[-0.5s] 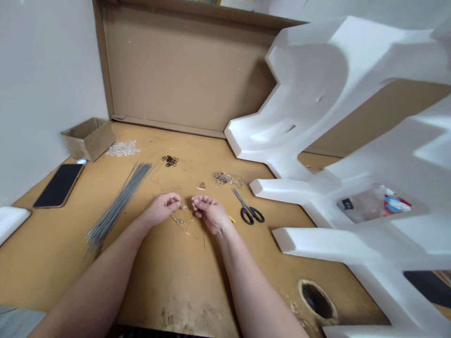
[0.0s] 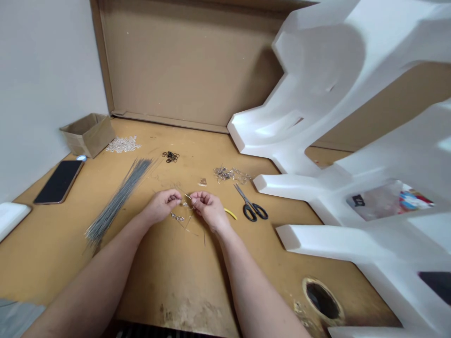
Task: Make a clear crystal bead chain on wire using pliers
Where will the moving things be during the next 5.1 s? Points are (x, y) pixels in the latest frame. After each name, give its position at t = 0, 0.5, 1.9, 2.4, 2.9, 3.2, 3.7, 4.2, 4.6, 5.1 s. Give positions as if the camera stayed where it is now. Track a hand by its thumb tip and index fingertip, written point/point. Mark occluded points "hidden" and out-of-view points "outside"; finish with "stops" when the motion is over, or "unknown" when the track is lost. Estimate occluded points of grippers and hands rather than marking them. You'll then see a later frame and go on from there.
thin curved metal tube: (204, 238) (204, 238) (204, 238) (204, 238) (204, 238) (204, 238) (204, 238) (202, 227) (200, 219) (191, 197)
left hand: (179, 201)/(181, 201) (180, 202)/(182, 200) (176, 196)/(177, 200) (179, 198)/(179, 203) (173, 192)/(172, 195) (175, 194)/(174, 197) (179, 196)/(178, 198) (178, 195)/(177, 197) (178, 193)/(176, 196) (186, 199)/(186, 201)
right hand: (189, 199)/(190, 198) (189, 200)/(188, 202) (191, 206)/(197, 211) (200, 208)/(204, 209) (202, 212)/(211, 218) (204, 227)/(205, 228) (205, 222)/(203, 226) (205, 225)/(200, 227) (198, 210)/(198, 212) (195, 191)/(197, 194)

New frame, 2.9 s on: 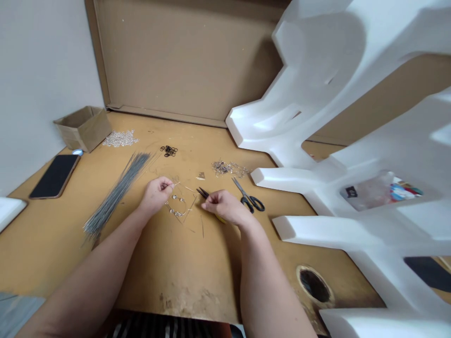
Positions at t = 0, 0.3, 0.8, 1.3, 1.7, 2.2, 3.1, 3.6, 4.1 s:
thin curved metal tube: (203, 228) (203, 228) (203, 228) (201, 218) (200, 211) (191, 189) (190, 192) stops
left hand: (173, 185)/(172, 188) (175, 187)/(173, 191) (178, 189)/(177, 192) (177, 188)/(176, 191) (177, 187)/(176, 190) (186, 192)/(185, 194) (187, 196)/(186, 196) (186, 195)/(190, 199) (190, 197)/(189, 201)
right hand: (202, 205)/(210, 210) (204, 220)/(204, 221) (205, 214)/(202, 218) (205, 218)/(199, 220) (198, 203)/(197, 205) (195, 184)/(197, 187) (191, 186)/(192, 186) (196, 184)/(199, 188) (195, 185)/(197, 189)

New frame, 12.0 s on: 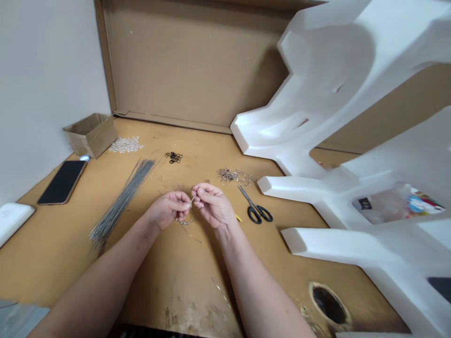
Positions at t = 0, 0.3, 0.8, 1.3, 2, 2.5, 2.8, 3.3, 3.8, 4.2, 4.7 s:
yellow-handled pliers: (237, 218) (237, 218) (237, 218) (237, 218) (237, 218) (237, 218) (237, 218) (218, 212) (222, 214) (232, 207) hidden
thin curved metal tube: (192, 199) (192, 197) (158, 171) (159, 172) (160, 172) (159, 172) (159, 171) (159, 172) (162, 174) stops
left hand: (192, 205)/(187, 205) (193, 204)/(187, 204) (162, 180)/(158, 180) (162, 180)/(159, 182) (163, 179)/(160, 181) (163, 180)/(160, 181) (164, 180)/(160, 181) (163, 181)/(159, 182) (166, 183)/(162, 184) stops
right hand: (195, 189)/(195, 189) (193, 187)/(195, 187) (196, 191)/(195, 195) (185, 194)/(185, 194) (178, 186)/(176, 186) (170, 189)/(174, 191) (175, 184)/(173, 185) (209, 202)/(211, 200) (229, 213)/(227, 213) (242, 209)/(237, 210) (216, 201)/(212, 203)

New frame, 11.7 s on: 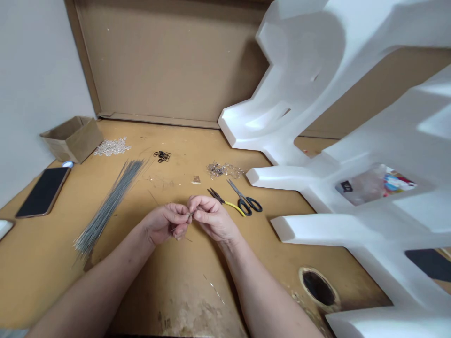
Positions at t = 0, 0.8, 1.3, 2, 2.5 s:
left hand: (190, 217)/(187, 221) (189, 210)/(186, 212) stops
right hand: (194, 215)/(192, 210) (189, 203)/(191, 203) (193, 198)/(193, 203) (192, 197)/(191, 204) (191, 202)/(191, 205)

